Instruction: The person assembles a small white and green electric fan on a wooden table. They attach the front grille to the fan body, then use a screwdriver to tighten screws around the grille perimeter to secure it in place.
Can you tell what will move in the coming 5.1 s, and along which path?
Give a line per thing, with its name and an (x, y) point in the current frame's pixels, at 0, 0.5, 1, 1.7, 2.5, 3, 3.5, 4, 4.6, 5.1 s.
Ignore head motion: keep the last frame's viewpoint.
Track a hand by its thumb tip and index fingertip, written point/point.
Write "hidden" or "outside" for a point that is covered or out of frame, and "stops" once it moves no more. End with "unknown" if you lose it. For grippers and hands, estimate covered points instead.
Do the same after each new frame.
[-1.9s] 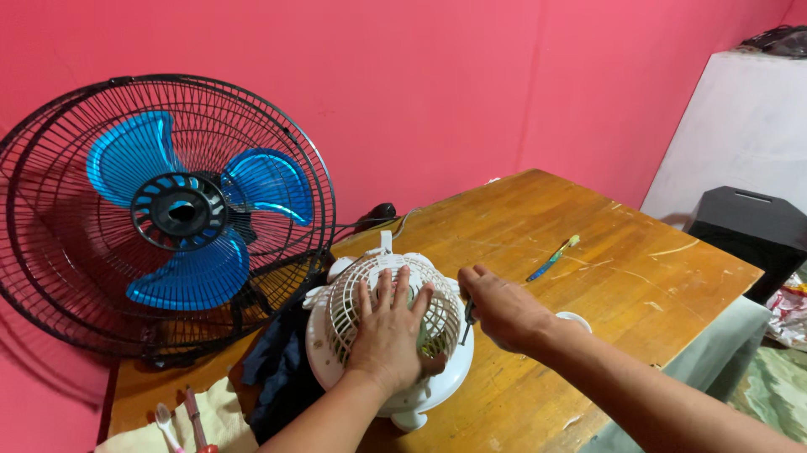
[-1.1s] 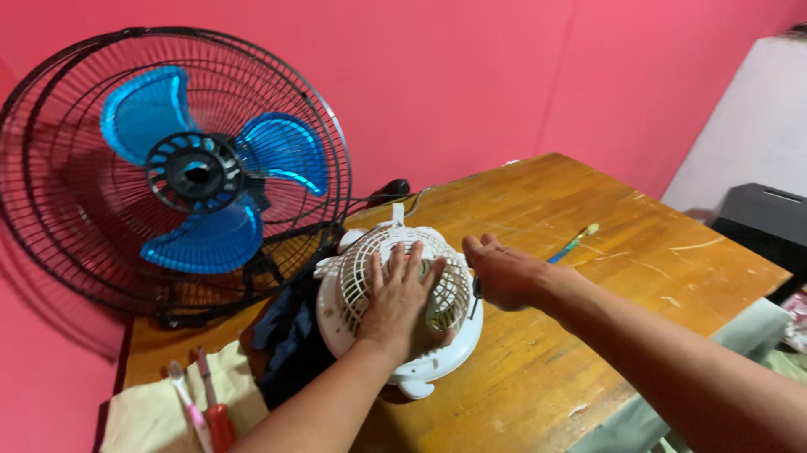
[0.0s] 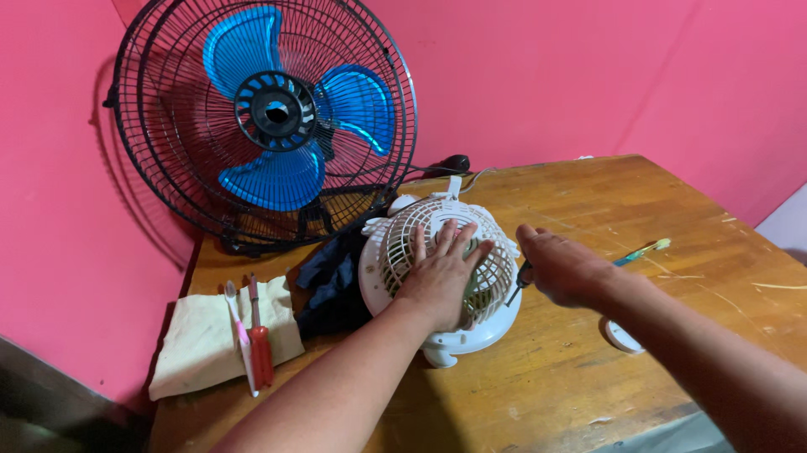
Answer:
left hand: (465, 329)/(490, 241) (463, 316)/(494, 238) (464, 321)/(494, 238) (469, 327)/(491, 240) (473, 332)/(494, 241) (469, 329)/(490, 241) (472, 332)/(494, 240) (472, 329)/(491, 240) (460, 312)/(495, 237) (469, 327)/(497, 237)
right hand: (521, 271)/(527, 249) (520, 272)/(535, 252) (518, 272)/(541, 258) (520, 269)/(531, 248) (509, 275)/(536, 277) (519, 275)/(537, 259) (515, 273)/(533, 251) (513, 269)/(531, 249) (518, 273)/(524, 243) (521, 275)/(530, 250)

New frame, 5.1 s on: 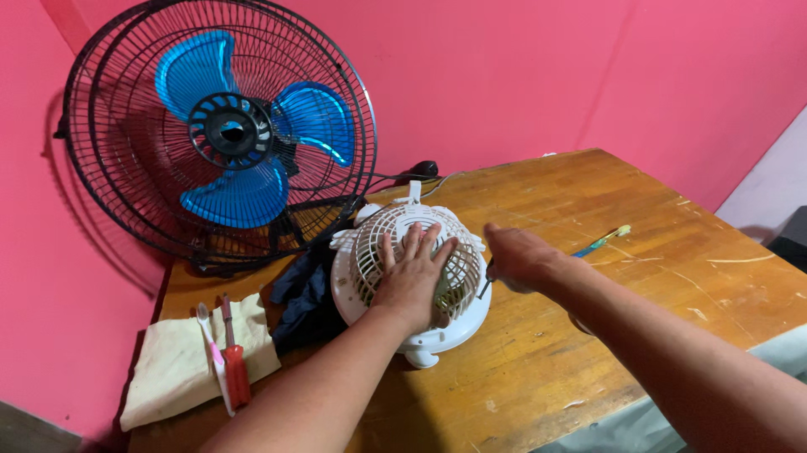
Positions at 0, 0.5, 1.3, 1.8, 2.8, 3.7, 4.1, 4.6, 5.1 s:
black-handled screwdriver: (489, 274) (488, 277) (491, 277) (490, 273) (526, 256) (526, 281) (532, 292) stops
small white fan with domed grille: (411, 276) (412, 274) (414, 273) (413, 273) (414, 272) (428, 260) (427, 257) (432, 259) (431, 267)
left hand: (438, 324)/(457, 233) (441, 325)/(455, 235) (432, 313)/(459, 231) (439, 317)/(458, 232) (449, 323)/(451, 234) (472, 301)/(456, 219) (474, 298)/(455, 217) (458, 309)/(462, 219) (429, 321)/(466, 231)
right hand: (484, 269)/(492, 244) (481, 275)/(493, 241) (477, 275)/(503, 267) (481, 286)/(497, 265) (514, 249)/(543, 263) (525, 298)/(536, 284) (595, 309)/(593, 301) (591, 312)/(592, 304) (568, 304)/(571, 300)

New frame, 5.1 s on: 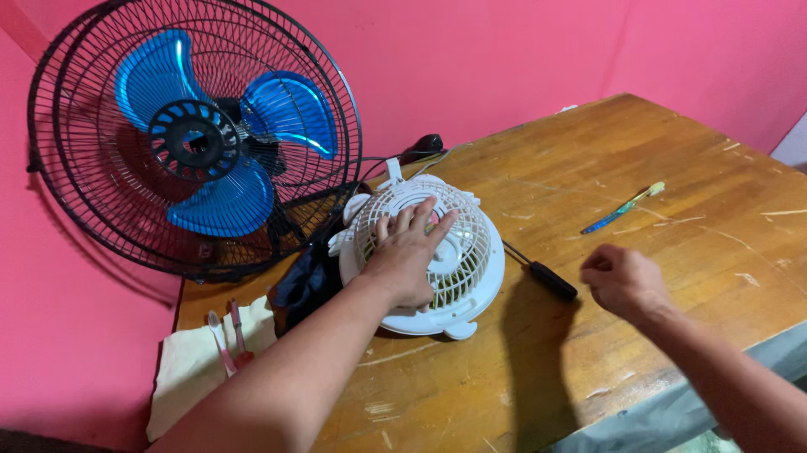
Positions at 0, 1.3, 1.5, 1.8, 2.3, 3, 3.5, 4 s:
left hand: (424, 311)/(456, 211) (428, 287)/(439, 199) (430, 289)/(438, 200) (430, 288)/(439, 201) (439, 285)/(440, 200) (439, 288)/(438, 202) (430, 288)/(438, 200) (429, 287)/(442, 201)
right hand: (586, 276)/(589, 271) (467, 300)/(481, 262) (469, 298)/(482, 263) (467, 298)/(481, 260) (466, 294)/(466, 278) (462, 297)/(465, 279) (494, 297)/(494, 288) (504, 299)/(502, 289)

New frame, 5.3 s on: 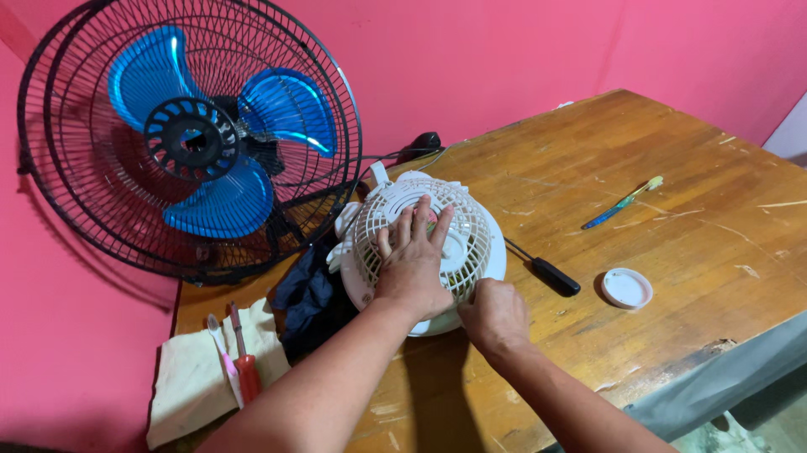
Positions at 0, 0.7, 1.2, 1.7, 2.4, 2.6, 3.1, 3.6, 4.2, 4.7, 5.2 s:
right hand: (466, 310)/(476, 307) (513, 295)/(512, 305) (498, 299)/(490, 300) (496, 294)/(489, 293) (473, 306)/(488, 277) (472, 302)/(485, 276) (475, 298)/(494, 268) (468, 303)/(498, 269) (470, 302)/(502, 267) (466, 303)/(493, 269) (544, 283)/(559, 258)

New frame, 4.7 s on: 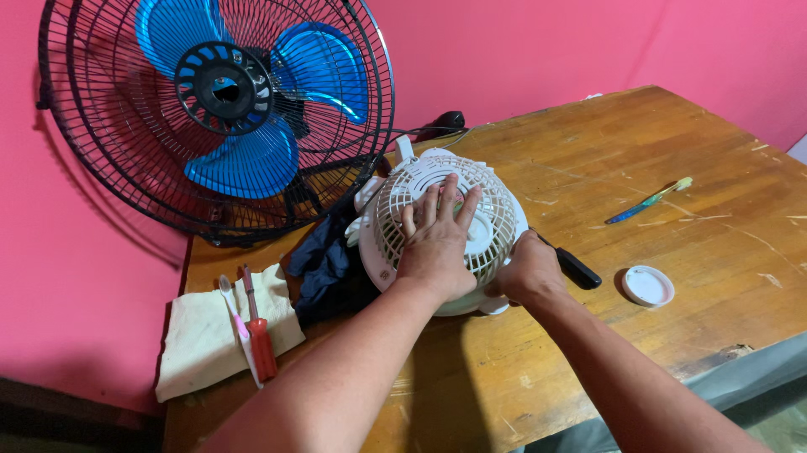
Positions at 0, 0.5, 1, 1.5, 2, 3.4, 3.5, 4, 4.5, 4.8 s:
black-handled screwdriver: (571, 264) (563, 259) (597, 250) (531, 262) (520, 264) (498, 266) (494, 266) (489, 257) stops
left hand: (466, 272)/(475, 187) (458, 274)/(476, 188) (457, 278)/(473, 191) (451, 274)/(469, 188) (439, 269)/(471, 186) (441, 274)/(470, 199) (442, 270)/(471, 199) (438, 245)/(467, 205) (428, 252)/(466, 207) (426, 259)/(461, 211)
right hand: (487, 289)/(517, 258) (563, 278)/(580, 254) (611, 248)/(612, 246) (537, 267)/(530, 258) (523, 270)/(519, 264) (506, 252)/(490, 251) (497, 268)/(490, 250) (491, 245)/(486, 216) (491, 241)/(486, 215) (498, 240)/(484, 211)

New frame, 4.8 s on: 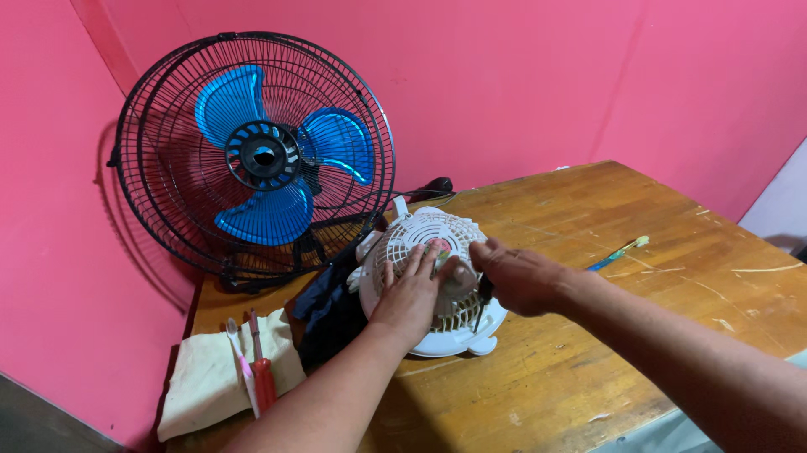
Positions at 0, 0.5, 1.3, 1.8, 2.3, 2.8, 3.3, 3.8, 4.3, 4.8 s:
left hand: (425, 300)/(455, 257) (426, 296)/(457, 258) (429, 304)/(457, 259) (428, 297)/(457, 257) (425, 296)/(453, 254) (428, 304)/(454, 255) (430, 315)/(453, 261) (425, 298)/(455, 256) (430, 297)/(453, 255) (422, 299)/(451, 257)
right hand: (489, 283)/(475, 257) (477, 306)/(474, 278) (474, 293)/(468, 268) (467, 291)/(479, 260) (480, 290)/(510, 275) (475, 282)/(506, 269) (466, 310)/(469, 260) (464, 297)/(466, 270) (472, 303)/(481, 276) (483, 300)/(490, 273)

